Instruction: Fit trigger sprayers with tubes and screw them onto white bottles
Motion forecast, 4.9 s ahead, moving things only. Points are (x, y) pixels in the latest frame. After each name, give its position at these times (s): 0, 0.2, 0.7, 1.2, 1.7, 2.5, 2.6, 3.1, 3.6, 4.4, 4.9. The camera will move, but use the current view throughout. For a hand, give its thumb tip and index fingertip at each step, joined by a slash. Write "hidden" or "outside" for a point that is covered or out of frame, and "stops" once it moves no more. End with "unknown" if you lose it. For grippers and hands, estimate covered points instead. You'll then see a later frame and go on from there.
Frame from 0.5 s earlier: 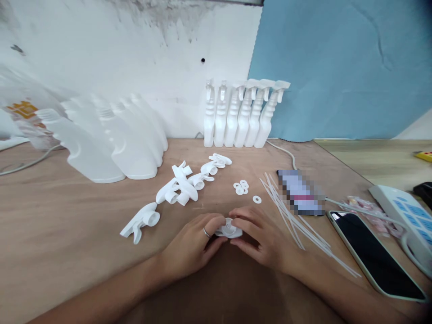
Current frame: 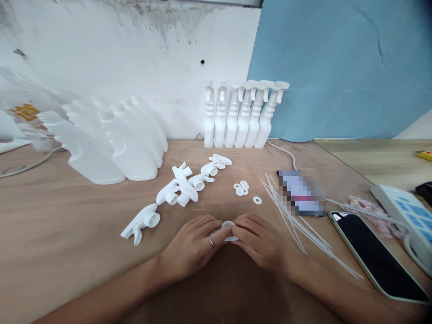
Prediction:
thin translucent dip tube: hidden hidden (295, 228) (295, 205) (232, 200) (238, 188) (245, 186) (275, 169) (275, 168) (247, 178) (195, 170)
left hand: (287, 239)/(297, 231) (286, 238)/(294, 227) (287, 238)/(294, 226) (292, 248)/(295, 221) (296, 241)/(292, 225) (299, 247)/(295, 233) (300, 246)/(295, 233) (302, 246)/(297, 232) (301, 246)/(297, 231) (301, 246)/(293, 237) (294, 234)/(293, 226)
right hand: (302, 237)/(292, 233) (307, 238)/(297, 222) (339, 195)/(337, 191) (351, 183)/(342, 180) (317, 203)/(316, 219) (304, 204)/(306, 218) (306, 203)/(303, 214) (299, 213)/(299, 222) (298, 212)/(298, 221) (290, 222)/(300, 233) (304, 237)/(283, 231)

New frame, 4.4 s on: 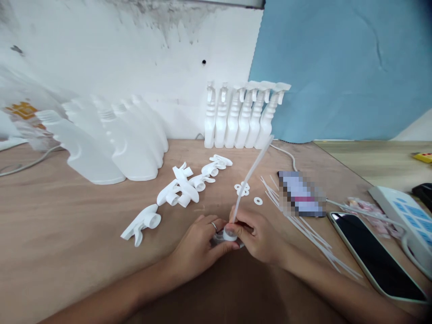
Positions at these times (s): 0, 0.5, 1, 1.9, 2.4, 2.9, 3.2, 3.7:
white trigger sprayer head: (229, 237) (227, 229) (277, 201) (339, 168) (319, 170) (268, 198) (269, 201) (271, 205)
thin translucent dip tube: (248, 178) (196, 169) (232, 164) (271, 158) (263, 169) hidden hidden hidden
white plastic bottle: (130, 150) (130, 150) (130, 150) (155, 162) (175, 174) (198, 205) (197, 208) (199, 211)
left hand: (303, 246)/(294, 237) (295, 234)/(294, 226) (217, 142)/(173, 107) (240, 176)/(254, 157) (251, 190)/(270, 178) (275, 232)/(300, 214) (276, 234)/(301, 216) (277, 237)/(303, 219)
right hand: (292, 222)/(301, 233) (305, 237)/(284, 231) unknown

